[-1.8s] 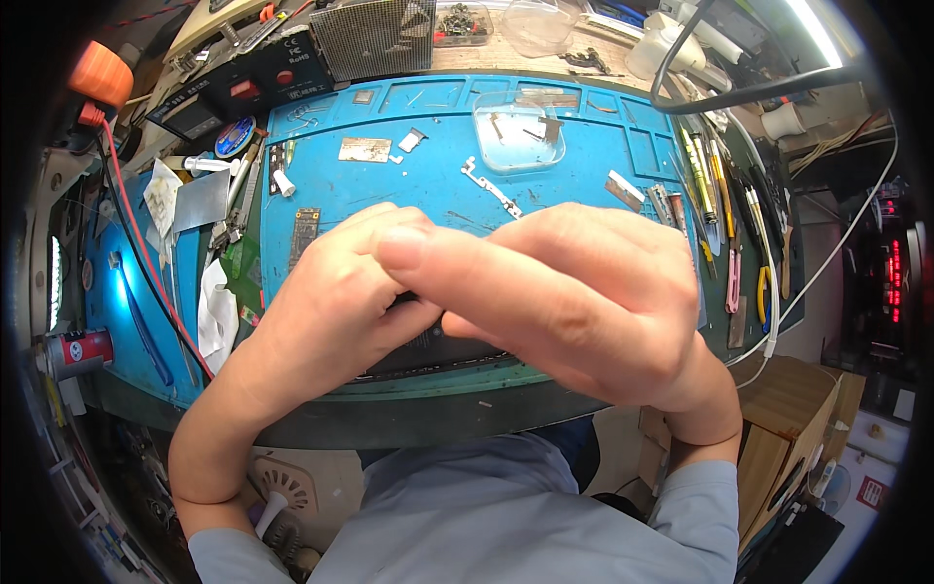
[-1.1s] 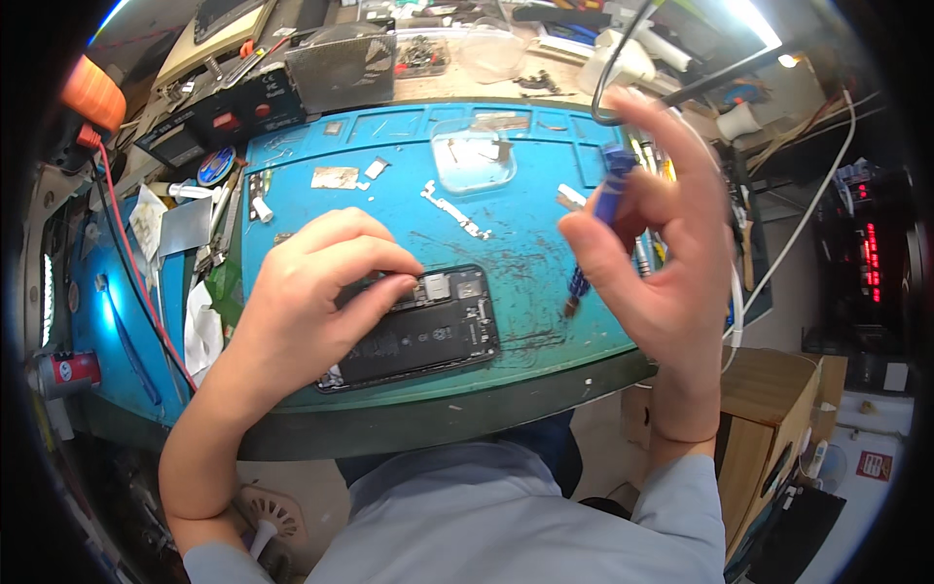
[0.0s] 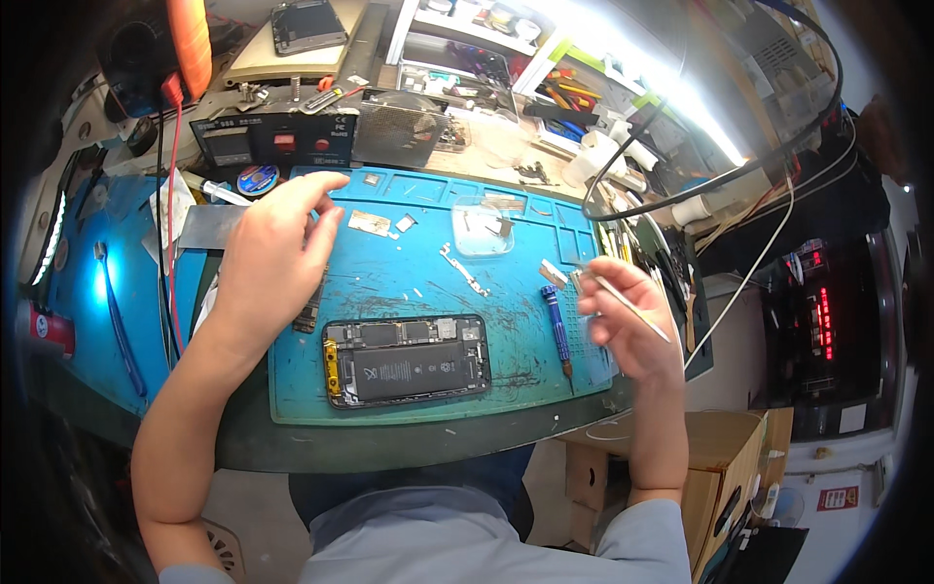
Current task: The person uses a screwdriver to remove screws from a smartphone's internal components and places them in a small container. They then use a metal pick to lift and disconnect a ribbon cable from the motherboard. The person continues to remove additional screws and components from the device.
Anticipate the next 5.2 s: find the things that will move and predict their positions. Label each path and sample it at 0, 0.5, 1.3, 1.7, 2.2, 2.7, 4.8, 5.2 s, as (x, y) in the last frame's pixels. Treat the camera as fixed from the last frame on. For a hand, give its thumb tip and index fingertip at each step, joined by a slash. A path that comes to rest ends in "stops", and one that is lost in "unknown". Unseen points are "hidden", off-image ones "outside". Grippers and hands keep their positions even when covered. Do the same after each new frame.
metal tweezers: (625, 304) (502, 224) (509, 217) (552, 309) (538, 314) (536, 316) (538, 330) (549, 314)
left hand: (333, 216)/(339, 184) (334, 222)/(345, 185) (338, 233)/(351, 189) (418, 353)/(428, 310) (429, 343)/(425, 319) (428, 336)/(431, 325) (419, 322)/(422, 313) (428, 344)/(435, 322)
right hand: (597, 290)/(583, 261) (459, 229)/(458, 214) (464, 219)/(459, 213) (524, 321)/(509, 311) (505, 324)/(484, 321) (499, 328)/(481, 322) (491, 352)/(487, 339) (507, 338)/(502, 327)

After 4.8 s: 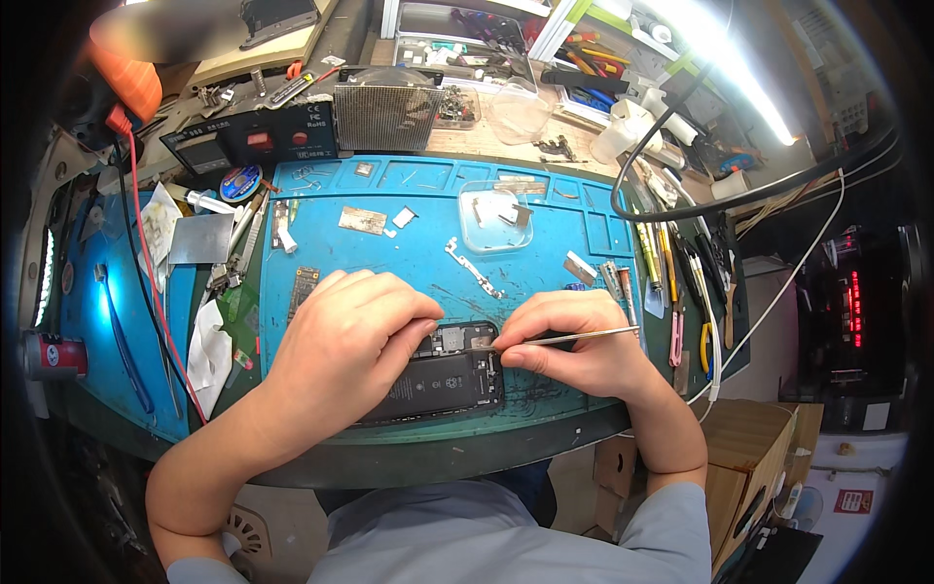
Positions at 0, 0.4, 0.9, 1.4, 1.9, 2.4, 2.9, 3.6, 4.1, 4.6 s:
metal tweezers: (558, 339) (569, 323) (555, 360) (566, 359) (556, 369) (553, 375) (553, 378) (555, 328) stops
left hand: (422, 329)/(425, 320) (433, 353)/(440, 330) (449, 356)/(445, 339) (448, 340)/(454, 347) (438, 393)/(440, 396) (441, 400)/(435, 392) (437, 394)/(435, 389) (425, 370)/(444, 336) stops
right hand: (504, 362)/(500, 346) (521, 348)/(516, 335) (507, 374)/(509, 349) (513, 378)/(519, 350) (510, 404)/(501, 374) (506, 409)/(495, 383) (503, 407)/(496, 384) (509, 341)/(507, 325) stops

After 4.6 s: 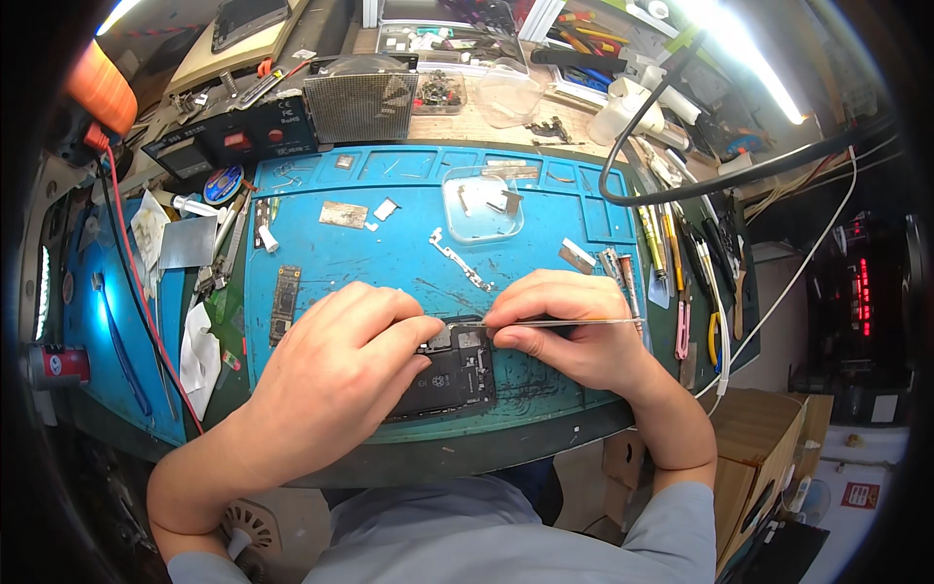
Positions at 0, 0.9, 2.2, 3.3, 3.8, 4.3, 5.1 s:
silver precision screwdriver: (630, 283) (630, 283) (472, 212) (459, 248) stops
left hand: (409, 367)/(433, 330) (410, 367)/(431, 331) (326, 241)/(346, 202) (384, 288)/(373, 268) (376, 281)/(371, 270) (362, 271)/(362, 258) (369, 283)/(362, 271)
right hand: (498, 342)/(495, 320) (506, 338)/(505, 312) (495, 220)/(495, 155) (468, 248)/(478, 186) (471, 242)/(482, 183) (471, 238)/(479, 184) (464, 248)/(479, 181)

